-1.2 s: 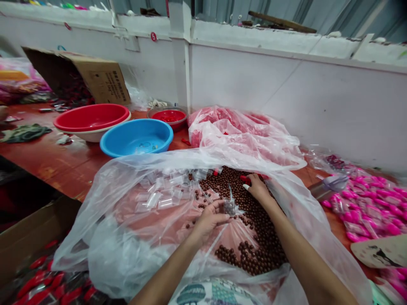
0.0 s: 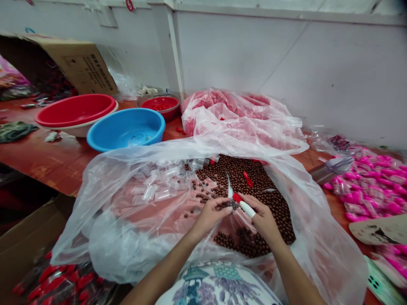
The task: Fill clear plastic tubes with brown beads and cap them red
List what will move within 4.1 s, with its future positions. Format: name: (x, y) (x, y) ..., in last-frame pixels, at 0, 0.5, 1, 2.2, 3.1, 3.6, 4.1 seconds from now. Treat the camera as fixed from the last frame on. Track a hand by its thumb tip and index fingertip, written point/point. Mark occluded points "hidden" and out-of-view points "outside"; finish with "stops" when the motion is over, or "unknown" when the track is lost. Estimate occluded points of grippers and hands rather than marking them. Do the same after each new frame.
clear plastic tube: (232, 205) (233, 210) (230, 220) (227, 225) (222, 239) (222, 235) (222, 235)
red cap: (237, 198) (236, 203) (232, 210) (228, 215) (225, 228) stops
clear plastic tube: hidden hidden hidden hidden hidden (203, 162) (208, 174)
left hand: (234, 210)/(235, 200) (235, 213)/(236, 204) (229, 199)/(237, 202) (227, 206)/(233, 201) (201, 169)/(202, 166) (202, 165)/(203, 165) (208, 178)/(210, 171)
right hand: (243, 207)/(236, 196) (239, 218)/(235, 201) (228, 228)/(229, 206) (225, 232)/(227, 208) (226, 253)/(224, 224) (252, 189)/(246, 175) (253, 193)/(247, 188)

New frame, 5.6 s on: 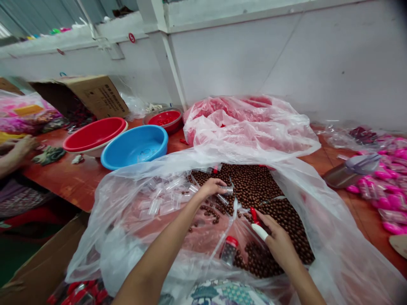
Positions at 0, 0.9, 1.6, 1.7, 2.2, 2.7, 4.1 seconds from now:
clear plastic tube: (227, 190) (237, 193) (245, 192) (246, 192) (248, 215) (241, 219) (234, 239)
red cap: (254, 216) (255, 212) (267, 204) (269, 203) (255, 200) (245, 211) (235, 224)
clear plastic tube: (222, 200) (228, 206) (225, 212) stops
left hand: (227, 193)/(227, 187) (238, 197)/(238, 189) (244, 196)/(244, 188) (245, 198)/(246, 190) (250, 225)/(248, 212) (250, 231)/(245, 218) (231, 215)/(248, 222)
right hand: (257, 226)/(253, 210) (255, 222)/(254, 208) (266, 211)/(267, 201) (270, 211)/(271, 199) (260, 210)/(257, 196) (251, 224)/(247, 206) (238, 248)/(234, 223)

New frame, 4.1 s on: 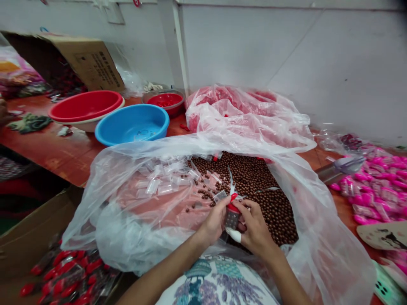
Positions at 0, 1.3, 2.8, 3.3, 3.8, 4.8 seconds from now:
clear plastic tube: (231, 219) (206, 234) hidden hidden hidden (209, 221)
red cap: (233, 206) (206, 223) (205, 212) stops
clear plastic tube: hidden hidden (218, 166) (210, 174) (219, 175) (228, 175)
red cap: hidden (263, 161) (263, 161) (254, 169) (243, 178) (256, 192)
left hand: (232, 197)/(246, 204) (196, 179)/(198, 174) (221, 171)/(222, 165) (214, 178)/(215, 171) (219, 179)/(220, 170) (228, 178)/(228, 171)
right hand: (234, 226)/(233, 204) (212, 249)/(210, 217) (258, 182)/(252, 170) unknown

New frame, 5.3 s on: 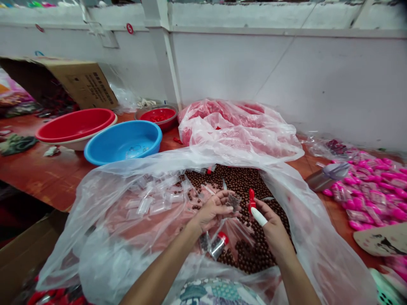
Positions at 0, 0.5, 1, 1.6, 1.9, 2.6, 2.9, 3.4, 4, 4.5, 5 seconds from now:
clear plastic tube: (233, 202) (235, 213) (232, 219) (235, 224) (234, 224) (228, 221) (225, 226) (220, 236) (216, 245) (202, 239) (202, 239)
red cap: (252, 201) (243, 202) (235, 213) (237, 214) (238, 216) (230, 212) (228, 216) (224, 222) (218, 233) (201, 230) (201, 230)
left hand: (233, 210)/(233, 194) (238, 223)/(240, 207) (237, 231)/(239, 221) (237, 234)/(241, 221) (238, 234)/(241, 222) (234, 229)/(235, 217) (233, 235)/(236, 226) (222, 216)/(232, 221) (221, 225)/(229, 221) (180, 192)/(191, 184) (192, 188)/(195, 180)
right hand: (252, 209)/(251, 198) (247, 214)/(246, 200) (241, 225)/(237, 210) (246, 217)/(240, 212) (246, 216)/(240, 218) (232, 233)/(234, 209) (230, 235)/(230, 216) (228, 244)/(229, 221) (223, 253)/(219, 229) (221, 231)/(214, 222) (214, 181)/(207, 172)

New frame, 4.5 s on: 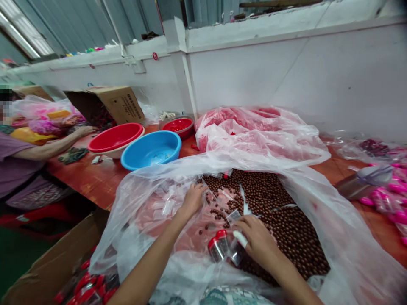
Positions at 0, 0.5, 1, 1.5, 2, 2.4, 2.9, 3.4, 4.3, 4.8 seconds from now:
clear plastic tube: hidden (209, 187) (216, 189) (221, 188) (236, 187) (238, 187) (241, 186) (250, 199) (255, 218) (250, 230)
red cap: (226, 175) (226, 175) (234, 175) (241, 176) (259, 197) (265, 201) (265, 199) (266, 193) (255, 206) (249, 216)
left hand: (199, 195)/(209, 189) (210, 192)/(212, 185) (216, 191)/(219, 186) (222, 190)/(224, 187) (237, 188)/(237, 184) (238, 189)/(238, 184) (242, 188)/(241, 184) (251, 204)/(251, 192) (257, 227)/(256, 212) (237, 202)/(261, 216)
right hand: (241, 236)/(233, 226) (231, 185)/(224, 177) (226, 179)/(225, 172) (240, 181)/(239, 177) (256, 208)/(254, 203) (262, 210)/(261, 204) (264, 209)/(263, 201) (269, 204)/(267, 195) (256, 234)/(255, 204) (247, 238)/(249, 214)

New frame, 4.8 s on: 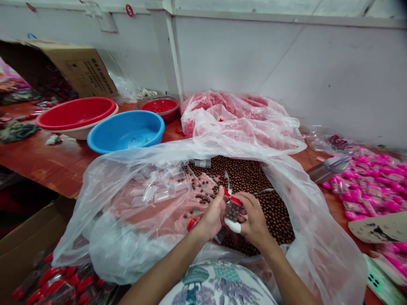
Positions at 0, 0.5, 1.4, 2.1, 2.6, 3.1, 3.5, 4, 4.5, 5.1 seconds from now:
clear plastic tube: (233, 212) (225, 204) (225, 208) (228, 209) (226, 215) (198, 237) stops
red cap: (234, 199) (227, 192) (227, 196) (229, 196) (227, 203) (197, 228) stops
clear plastic tube: (202, 163) (202, 163) (202, 163) (202, 163) (202, 163) (204, 162) (227, 193) (241, 222) stops
clear plastic tube: hidden hidden hidden hidden hidden hidden hidden (209, 181) (211, 171) (218, 168)
left hand: (223, 187)/(244, 199) (215, 181)/(236, 187) (221, 185)/(238, 188) (227, 193)/(238, 193) (228, 198)/(233, 193) (204, 168)/(209, 164) (227, 198)/(235, 185) (212, 183)/(212, 175) (213, 173)/(214, 169) (221, 171)/(221, 167)
right hand: (230, 219)/(234, 198) (257, 203)/(247, 192) (247, 200)/(243, 192) (232, 218)/(234, 189) (231, 219)/(228, 201) (218, 233)/(212, 214) (236, 201)/(234, 188) (254, 209)/(245, 202) (242, 162)/(237, 155) (241, 169)/(236, 166)

